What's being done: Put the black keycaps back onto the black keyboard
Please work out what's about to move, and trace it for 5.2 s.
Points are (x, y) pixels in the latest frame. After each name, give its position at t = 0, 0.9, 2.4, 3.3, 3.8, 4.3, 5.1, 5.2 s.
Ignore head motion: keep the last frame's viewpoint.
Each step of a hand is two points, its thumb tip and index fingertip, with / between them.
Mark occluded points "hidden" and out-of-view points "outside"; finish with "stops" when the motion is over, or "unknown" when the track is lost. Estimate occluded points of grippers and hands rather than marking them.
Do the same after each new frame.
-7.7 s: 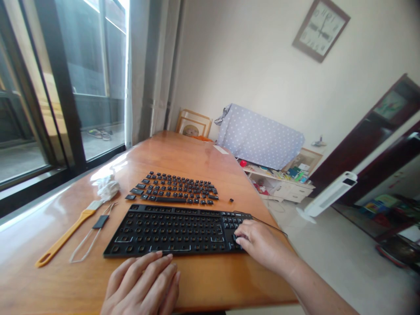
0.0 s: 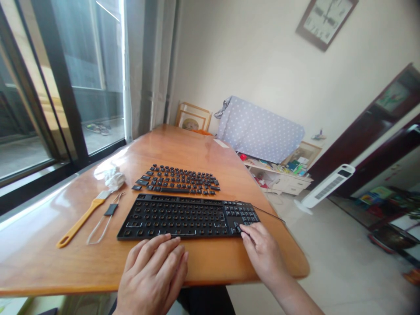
black keyboard: (192, 217) (192, 217) (207, 227) (207, 222) (208, 223) (212, 219) stops
left hand: (184, 256)/(187, 252) (184, 257)/(187, 252) (152, 244)/(151, 230) (152, 232)/(134, 215) (157, 236)/(141, 215) (162, 229)/(147, 210) stops
right hand: (246, 234)/(238, 228) (246, 245)/(237, 230) (259, 232)/(261, 219) (255, 228)/(258, 219) (261, 225)/(262, 219) (257, 221)/(261, 216) (257, 223)/(259, 219) (257, 223)/(259, 219)

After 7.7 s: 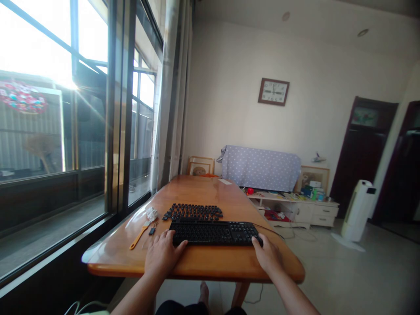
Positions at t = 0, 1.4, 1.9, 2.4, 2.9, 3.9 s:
left hand: (184, 240)/(174, 234) (168, 190)/(167, 192) (173, 185)/(174, 187) (169, 188)/(168, 195) (172, 189)/(172, 196) (171, 192)/(170, 199)
right hand: (255, 238)/(258, 235) (271, 231)/(274, 231) (273, 235)/(275, 236) (275, 231)/(278, 231) (232, 203)/(232, 204) (226, 209)/(227, 209)

